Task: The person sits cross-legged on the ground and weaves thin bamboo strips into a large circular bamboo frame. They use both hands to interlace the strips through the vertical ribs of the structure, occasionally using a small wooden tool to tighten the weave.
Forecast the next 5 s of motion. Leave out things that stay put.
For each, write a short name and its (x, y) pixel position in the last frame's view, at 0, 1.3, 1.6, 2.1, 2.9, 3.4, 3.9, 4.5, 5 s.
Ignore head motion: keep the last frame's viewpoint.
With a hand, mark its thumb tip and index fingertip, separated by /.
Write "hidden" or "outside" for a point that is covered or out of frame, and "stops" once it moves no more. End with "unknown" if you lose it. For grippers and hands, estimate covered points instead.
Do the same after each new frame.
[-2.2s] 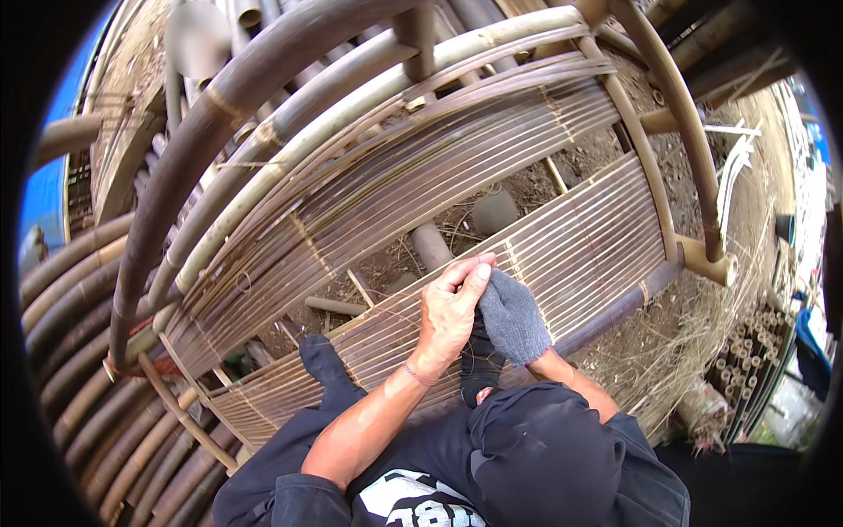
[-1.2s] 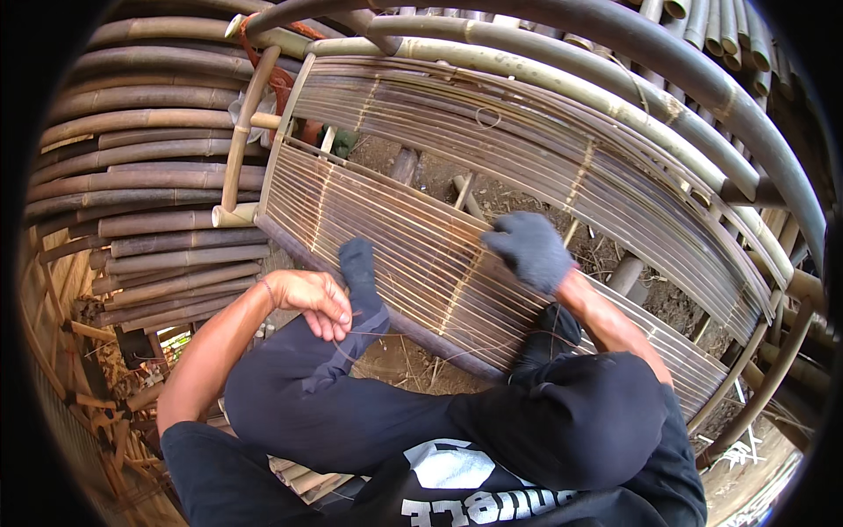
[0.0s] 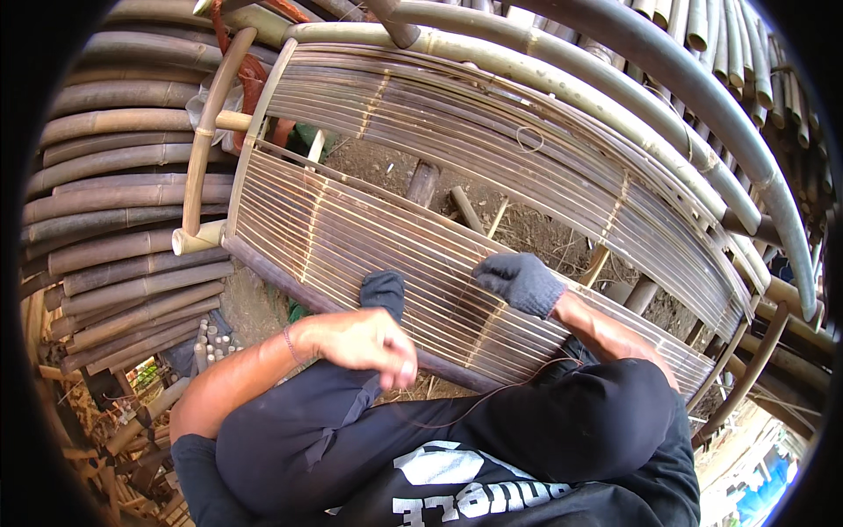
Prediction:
thin brown binding strand: (454, 419) (493, 270) (476, 252) (500, 259) (581, 215) (571, 199) (586, 197) (596, 212) (577, 170)
left hand: (410, 369)/(408, 377) (478, 226)/(483, 237) (459, 221)/(451, 235) (496, 256)/(482, 258) (560, 212)/(565, 209) (557, 194)/(557, 177) (566, 189)/(563, 189) (578, 222)/(581, 213) (540, 159)/(540, 141)
right hand: (481, 281)/(477, 273) (541, 289)/(528, 285) (541, 256)/(525, 203) (501, 272)/(504, 247) (606, 217)/(596, 173) (565, 221)/(578, 198) (582, 246)/(626, 188) (601, 228)/(620, 219) (580, 224)/(596, 201)

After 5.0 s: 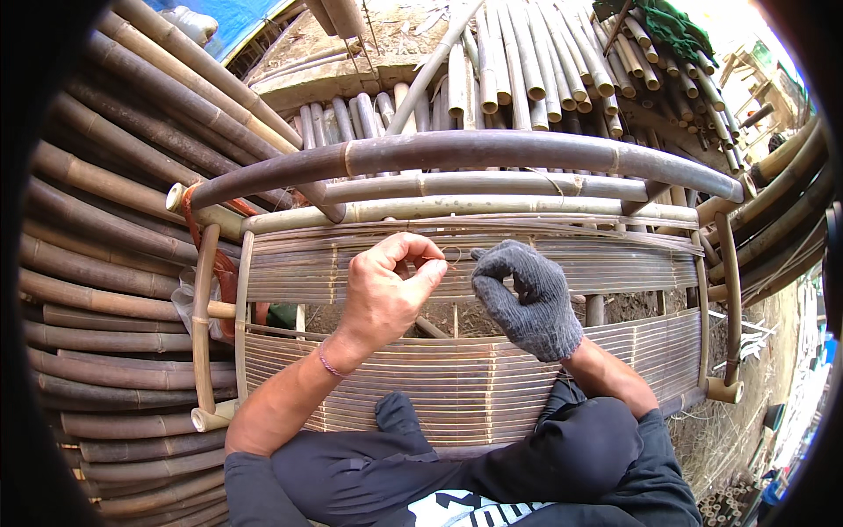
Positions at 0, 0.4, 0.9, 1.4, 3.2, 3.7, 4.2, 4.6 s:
thin brown binding strand: (460, 261) (456, 268) (467, 266) (467, 276) (579, 339) (596, 319) (539, 334) (545, 349)
left hand: (443, 266)/(440, 257) (449, 269)/(449, 269) (436, 266)/(454, 262) (461, 277)/(460, 278) (561, 320)/(555, 309) (637, 301)/(632, 311) (407, 305)/(394, 305) (292, 338)/(283, 334)
right hand: (477, 285)/(480, 269) (463, 293)/(461, 265) (475, 287)/(477, 273) (465, 299)/(463, 277) (670, 323)/(667, 334) (572, 354)/(579, 349) (661, 338)/(655, 335) (649, 324)/(638, 326)

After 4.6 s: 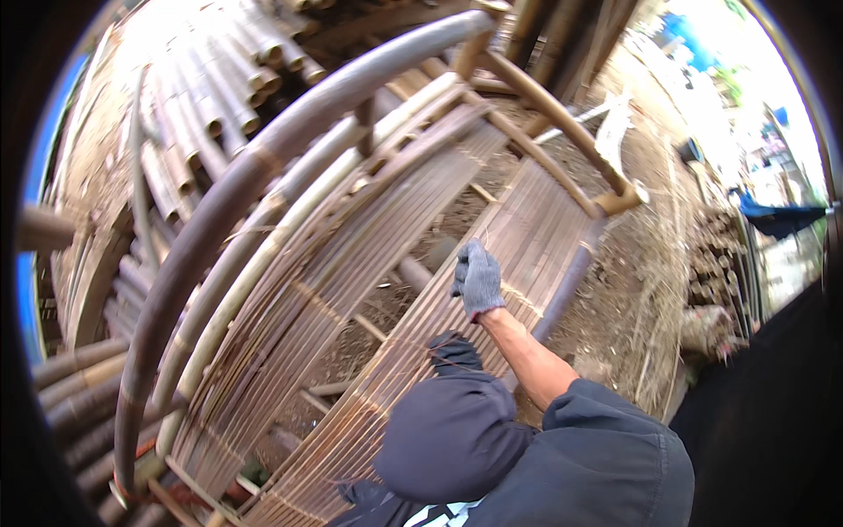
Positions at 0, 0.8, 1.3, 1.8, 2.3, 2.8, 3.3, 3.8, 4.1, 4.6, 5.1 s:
thin brown binding strand: (402, 349) (319, 356) (378, 366) (343, 367) (367, 346) (351, 365) (352, 487) (382, 506) (354, 514) (284, 514) (211, 515)
left hand: (253, 512)/(249, 511) (233, 338)/(250, 331) (327, 340)/(344, 333) (272, 349)/(280, 338) (344, 355)/(350, 345) (315, 363)/(327, 359) outside (529, 512)/(533, 509) outside outside outside
right hand: (474, 244)/(463, 259) (371, 375)/(387, 389) (394, 403)/(400, 402) (390, 396)/(397, 398) (361, 366)/(377, 374) (404, 407)/(390, 372) (297, 398)/(285, 394) (280, 502)/(275, 498) (283, 495)/(284, 492) (238, 510)/(239, 503) outside/(189, 526)

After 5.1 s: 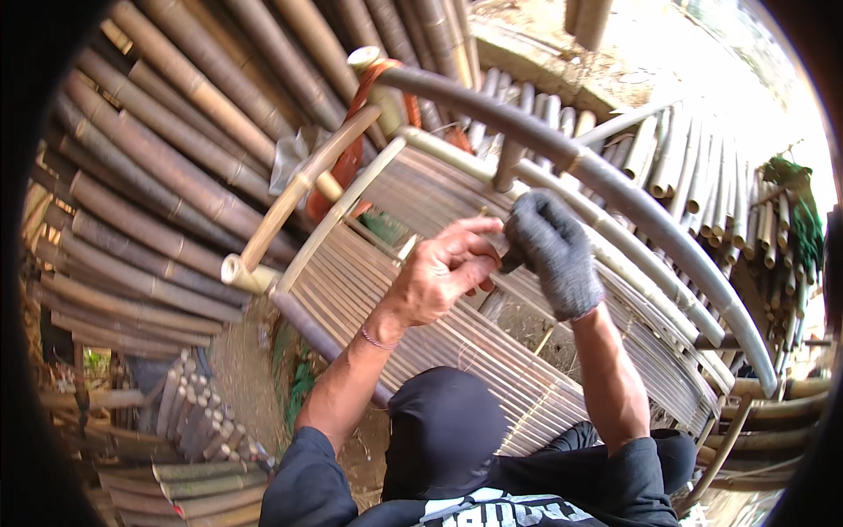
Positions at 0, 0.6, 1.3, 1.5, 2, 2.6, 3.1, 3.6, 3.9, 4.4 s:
thin brown binding strand: (502, 244) (571, 226) (558, 263) (572, 276) (603, 260) (648, 220) (635, 216) (638, 210) (634, 230) (667, 230)
left hand: (481, 265)/(491, 261) (523, 197)/(531, 203) (554, 270)/(544, 280) (571, 280)/(553, 293) (582, 231)/(573, 265) (639, 231)/(624, 221) (630, 211)/(640, 197) (626, 210)/(618, 209) (603, 207)/(588, 211) (652, 242)/(644, 229)
right hand: (522, 209)/(517, 217) (631, 259)/(602, 253) (568, 302)/(567, 240) (586, 307)/(586, 261) (629, 258)/(643, 256) (662, 253)/(655, 208) (623, 247)/(640, 224) (631, 267)/(675, 204) (650, 240)/(673, 236) (675, 246)/(694, 218)

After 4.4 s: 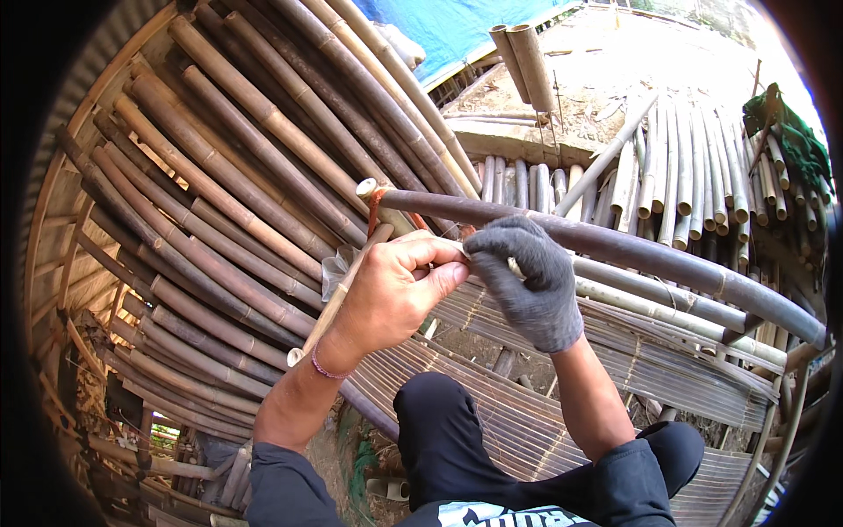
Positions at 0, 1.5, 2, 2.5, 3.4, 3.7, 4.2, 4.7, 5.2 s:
thin brown binding strand: (468, 258) (390, 359) (529, 389) (532, 436) (528, 436) (551, 410) (537, 432) (543, 421) (583, 381)
left hand: (459, 269)/(465, 263) (327, 333)/(327, 335) (267, 456)/(268, 446) (519, 387)/(529, 378) (532, 413)/(529, 408) (533, 415)/(532, 411) (537, 412)/(538, 409) (535, 414)/(539, 408) (544, 403)/(536, 405)
right hand: (475, 265)/(475, 243) (469, 260)/(476, 253) (609, 360)/(614, 361) (548, 426)/(556, 428) (562, 420)/(568, 431) (573, 416)/(571, 425) (550, 431)/(557, 445) (552, 429)/(550, 442) (620, 375)/(624, 377)

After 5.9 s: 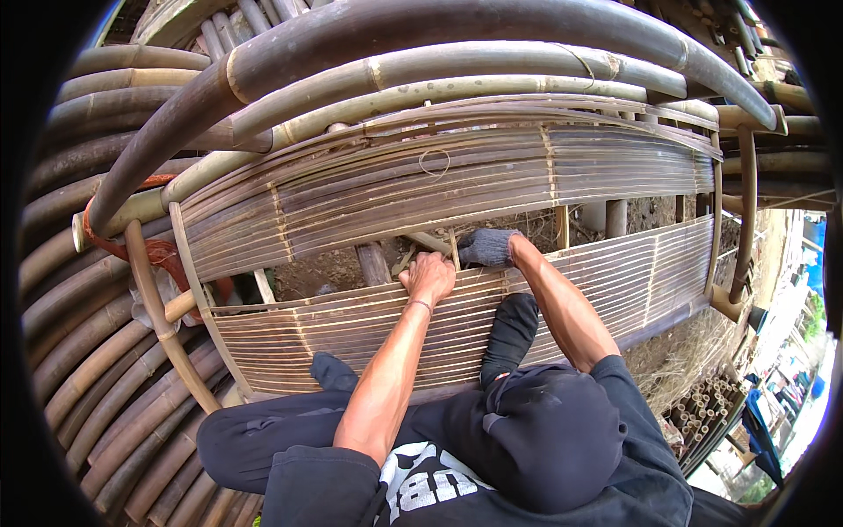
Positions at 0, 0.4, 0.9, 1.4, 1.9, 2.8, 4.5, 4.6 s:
thin brown binding strand: (461, 263) (456, 258) (459, 259) (453, 270) (541, 268) (474, 269) (510, 316) (508, 316)
right hand: (462, 259)/(457, 259) (463, 256)/(462, 254) (465, 248)/(463, 244) (468, 278)/(460, 256) (673, 367)/(666, 376) (503, 275)/(501, 268) (627, 363)/(635, 359) (629, 354)/(638, 348)

